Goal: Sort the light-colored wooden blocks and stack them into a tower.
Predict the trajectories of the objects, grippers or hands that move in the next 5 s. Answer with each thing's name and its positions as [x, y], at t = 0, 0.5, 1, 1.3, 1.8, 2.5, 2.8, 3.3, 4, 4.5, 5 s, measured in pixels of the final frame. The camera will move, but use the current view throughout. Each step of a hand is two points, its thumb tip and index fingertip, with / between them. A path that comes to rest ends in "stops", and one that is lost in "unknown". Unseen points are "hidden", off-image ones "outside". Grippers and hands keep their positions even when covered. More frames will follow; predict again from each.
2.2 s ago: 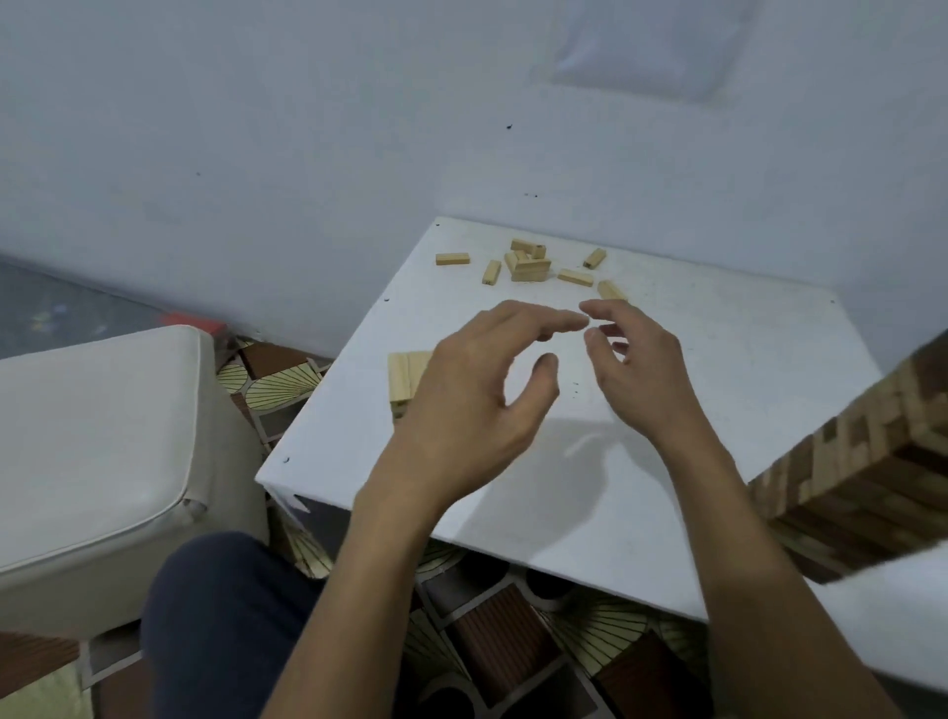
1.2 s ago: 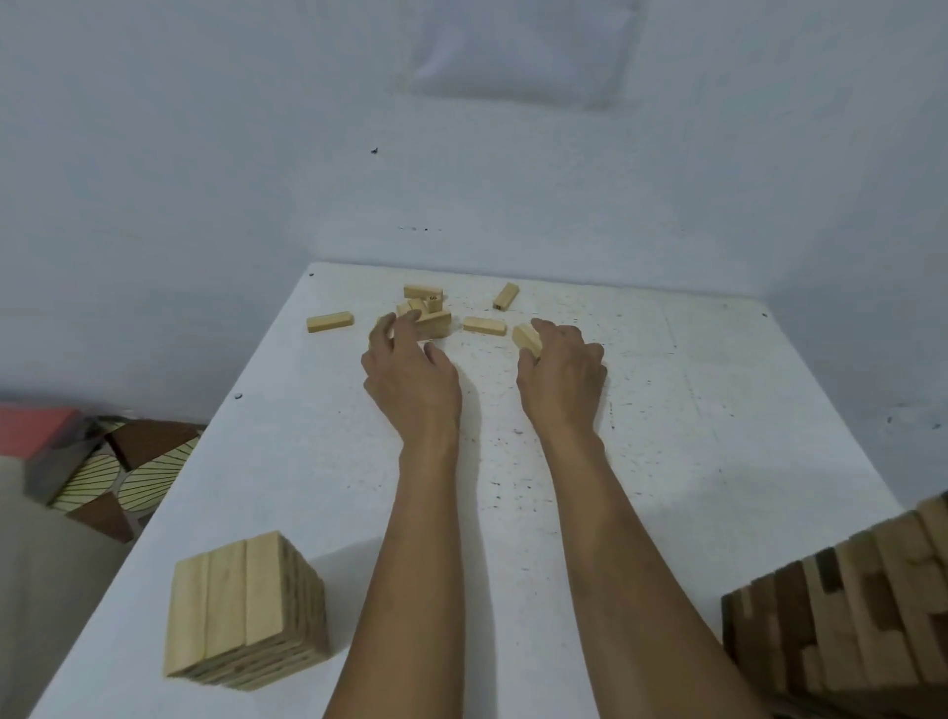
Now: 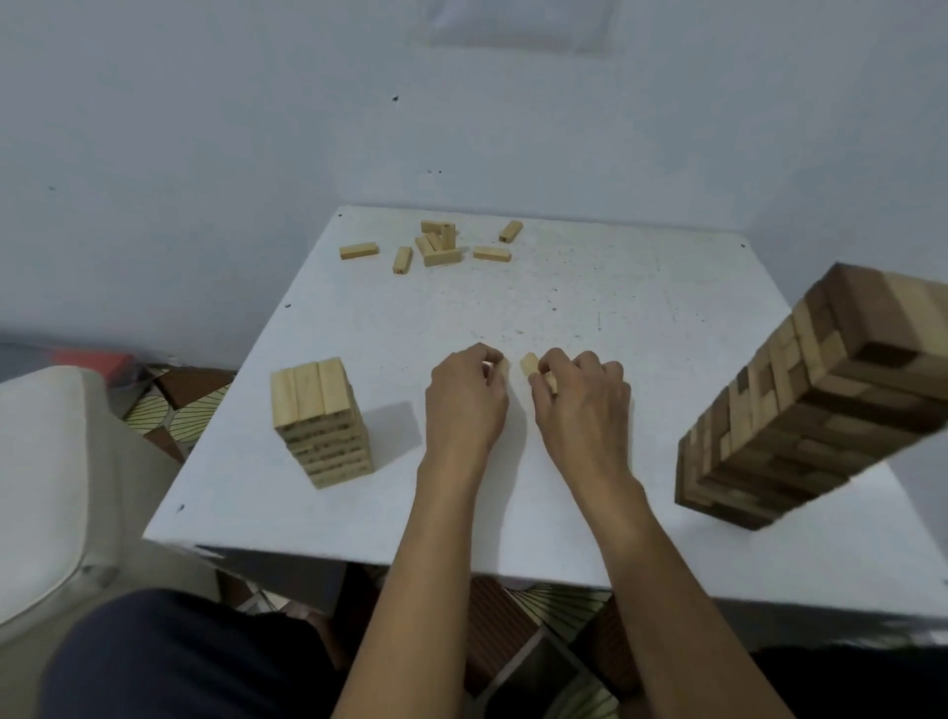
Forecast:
light wooden block: [499, 365] [509, 415] [509, 419] [511, 420] [526, 422] [524, 424] [522, 424] [521, 423] [520, 389] [339, 344] [296, 362]
light wooden block: [530, 366] [525, 425] [519, 435] [522, 436] [522, 438] [520, 440] [522, 440] [521, 439] [521, 407] [340, 364] [298, 380]
light wooden block: [550, 381] [541, 422] [536, 443] [537, 445] [531, 455] [520, 456] [522, 455] [521, 456] [523, 426] [345, 385] [305, 397]
left hand: [499, 357]/[499, 355] [522, 434]/[518, 402] [535, 464]/[511, 415] [534, 452]/[511, 414] [519, 459]/[523, 412] [505, 458]/[512, 417] [505, 460]/[510, 417] [508, 456]/[508, 400] [509, 436]/[511, 351] [328, 402]/[309, 308] [288, 415]/[265, 335]
right hand: [541, 379]/[551, 377] [544, 427]/[546, 437] [569, 442]/[550, 426] [560, 444]/[547, 432] [575, 441]/[559, 421] [551, 464]/[538, 433] [544, 467]/[538, 427] [540, 467]/[533, 418] [541, 446]/[541, 351] [368, 401]/[350, 291] [327, 407]/[306, 309]

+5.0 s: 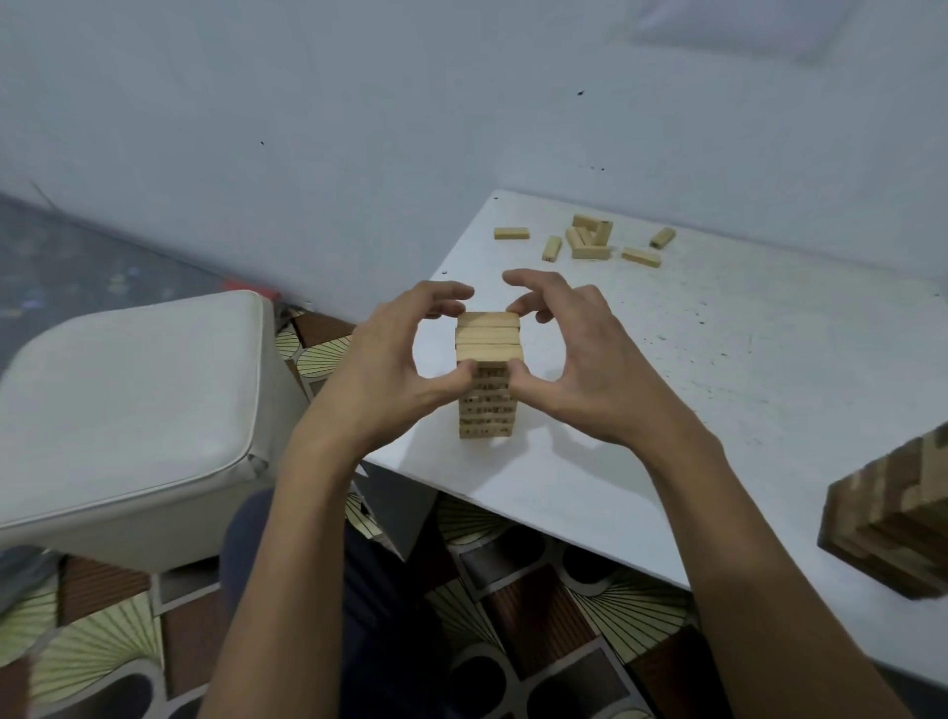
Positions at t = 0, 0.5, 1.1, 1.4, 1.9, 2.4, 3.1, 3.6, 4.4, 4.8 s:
left hand: [475, 365]/[472, 292] [472, 342]/[450, 281] [451, 344]/[440, 301] [458, 340]/[446, 298] [454, 341]/[440, 300] [456, 364]/[453, 319] [444, 363]/[469, 348] [426, 358]/[436, 327] [454, 337]/[446, 295] [458, 342]/[429, 290]
right hand: [507, 365]/[507, 275] [508, 353]/[520, 274] [538, 341]/[536, 293] [521, 347]/[521, 298] [530, 345]/[526, 300] [525, 354]/[516, 316] [535, 367]/[492, 350] [555, 350]/[527, 327] [538, 330]/[516, 293] [538, 330]/[517, 294]

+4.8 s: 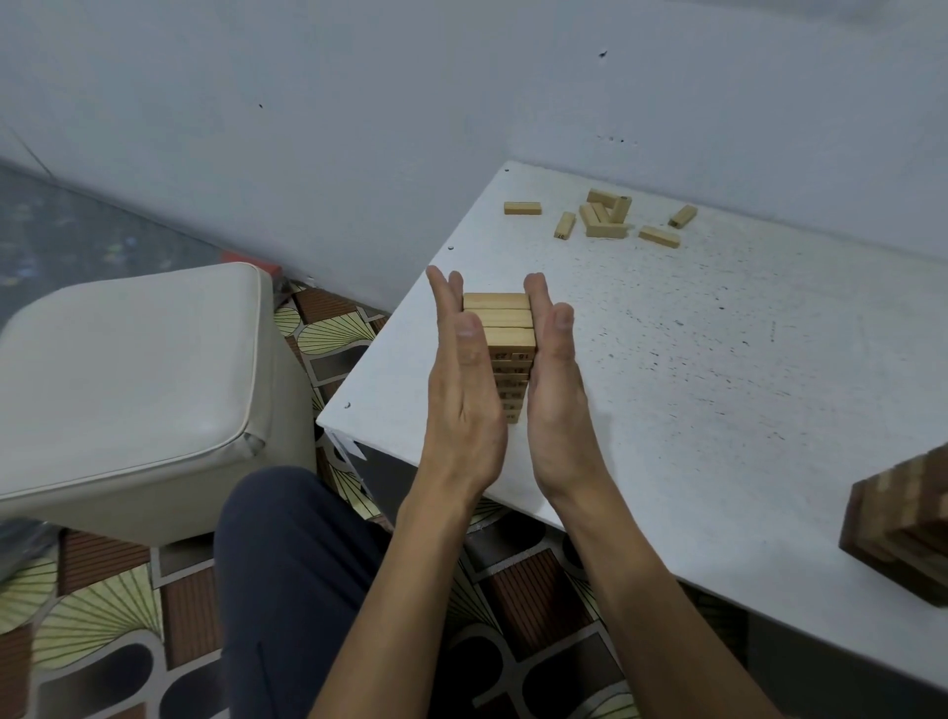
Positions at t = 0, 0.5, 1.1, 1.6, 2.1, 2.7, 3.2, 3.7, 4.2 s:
light wooden block: [659, 237] [659, 237] [659, 237] [659, 237] [660, 235] [664, 268] [679, 344] [682, 434] [685, 430]
light wooden block: [606, 231] [606, 231] [606, 231] [606, 231] [612, 235] [620, 232] [659, 317] [669, 405] [662, 419]
light wooden block: [621, 209] [621, 209] [621, 209] [621, 209] [617, 212] [615, 222] [657, 314] [662, 403] [657, 400]
left hand: [466, 322]/[435, 265] [500, 320]/[455, 257] [679, 224]/[689, 189] [620, 240]/[620, 203] [600, 237]/[612, 196] [623, 224]/[623, 220] [662, 312]/[666, 302] [678, 395]/[665, 383] [654, 397]/[639, 393]
right hand: [556, 311]/[531, 271] [620, 306]/[595, 270] [739, 235]/[716, 224] [686, 243]/[680, 230] [673, 253]/[665, 225] [690, 285]/[672, 267] [695, 379]/[688, 373] [685, 451]/[691, 455] [678, 439]/[686, 438]

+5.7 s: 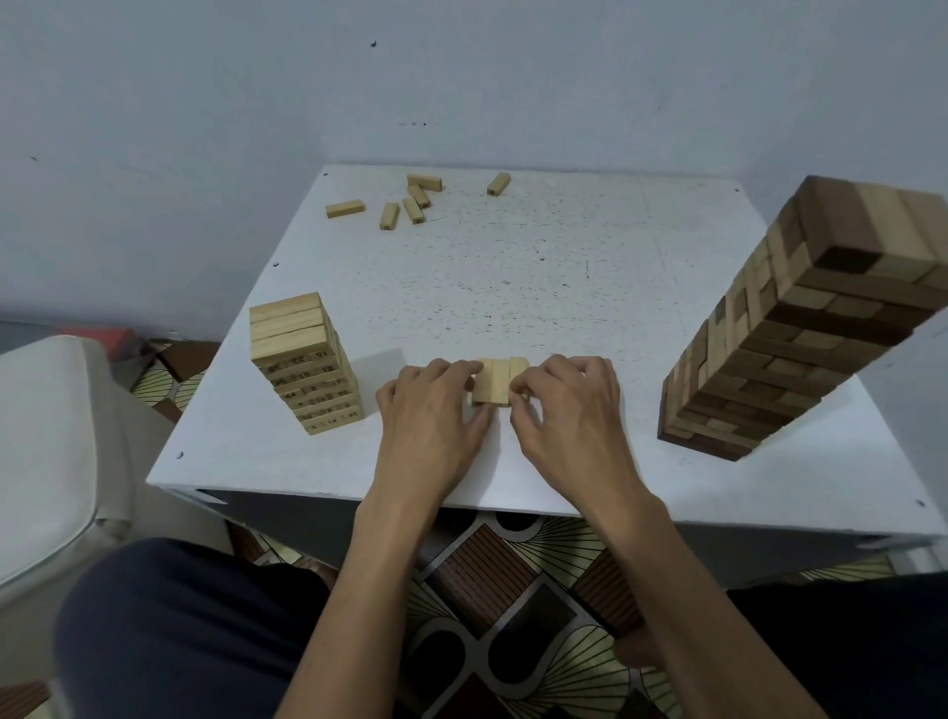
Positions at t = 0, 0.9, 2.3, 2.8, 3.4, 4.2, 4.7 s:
light wooden block: [518, 381] [526, 397] [447, 378] [285, 300] [295, 301] [294, 307] [292, 308]
light wooden block: [501, 381] [507, 396] [425, 381] [271, 307] [282, 308] stops
light wooden block: [481, 381] [491, 396] [391, 388] [234, 314] [249, 313] [248, 320] [246, 320]
left hand: [488, 395]/[479, 361] [493, 416]/[499, 383] [431, 417]/[395, 262] [271, 346]/[216, 209] [279, 339]/[231, 215] [285, 346]/[229, 213] [179, 304]/[200, 265]
right hand: [520, 394]/[518, 394] [526, 420]/[519, 394] [443, 418]/[414, 332] [285, 337]/[251, 250] [291, 332]/[266, 256] [284, 342]/[266, 262] [322, 265]/[327, 237]

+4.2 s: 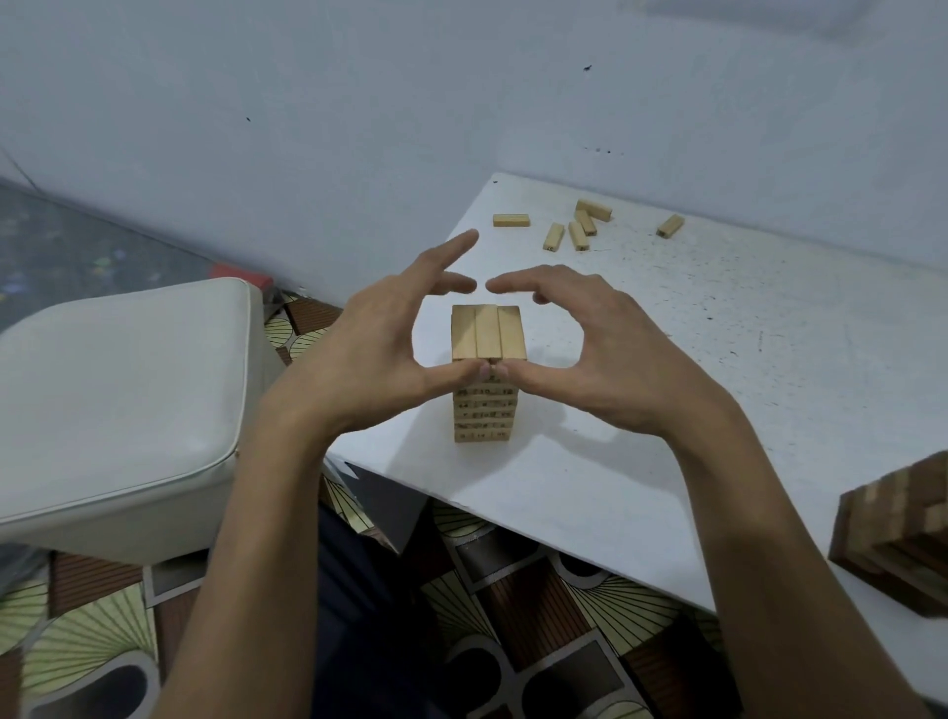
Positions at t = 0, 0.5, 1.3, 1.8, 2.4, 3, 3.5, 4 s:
left hand: [494, 367]/[475, 229] [415, 306]/[421, 266] [453, 318]/[433, 268] [468, 312]/[407, 250] [481, 378]/[449, 241] [484, 373]/[445, 239] [483, 369]/[445, 237] [409, 301]/[420, 263]
right hand: [493, 363]/[490, 280] [560, 302]/[542, 264] [526, 325]/[515, 273] [503, 332]/[529, 265] [498, 390]/[485, 308] [494, 378]/[488, 315] [494, 381]/[490, 320] [560, 305]/[535, 267]

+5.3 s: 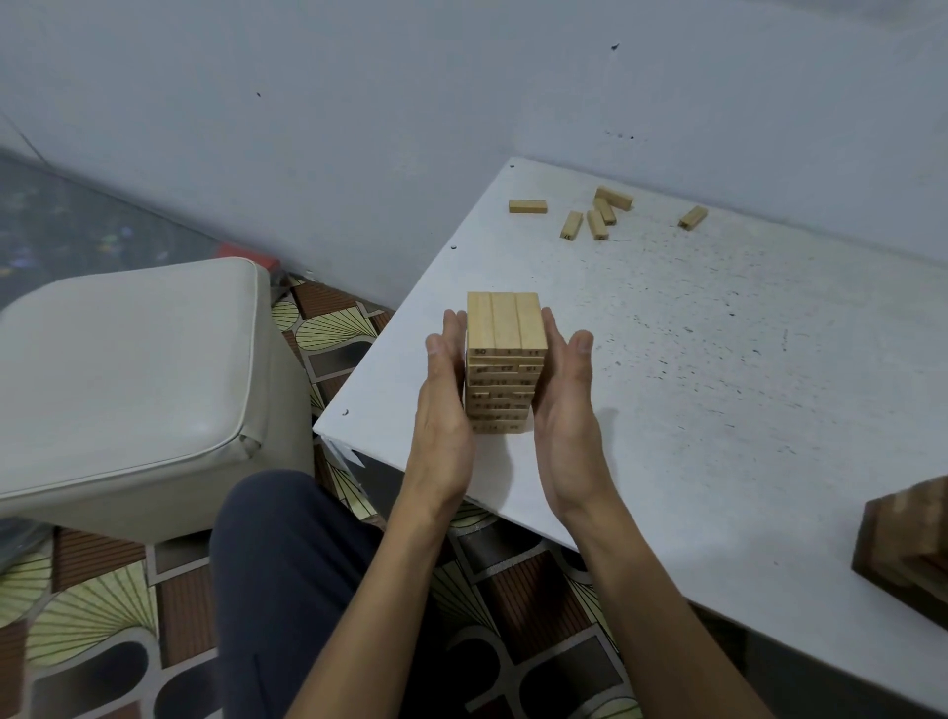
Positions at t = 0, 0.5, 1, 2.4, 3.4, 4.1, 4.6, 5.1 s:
light wooden block: [527, 206] [527, 206] [527, 206] [528, 217] [705, 224] [719, 452] [718, 465] [720, 464]
light wooden block: [572, 225] [572, 225] [572, 225] [582, 252] [654, 391] [697, 510] [702, 497] [697, 492]
light wooden block: [597, 224] [597, 224] [597, 224] hidden [667, 369] [698, 474] [704, 475] [707, 476]

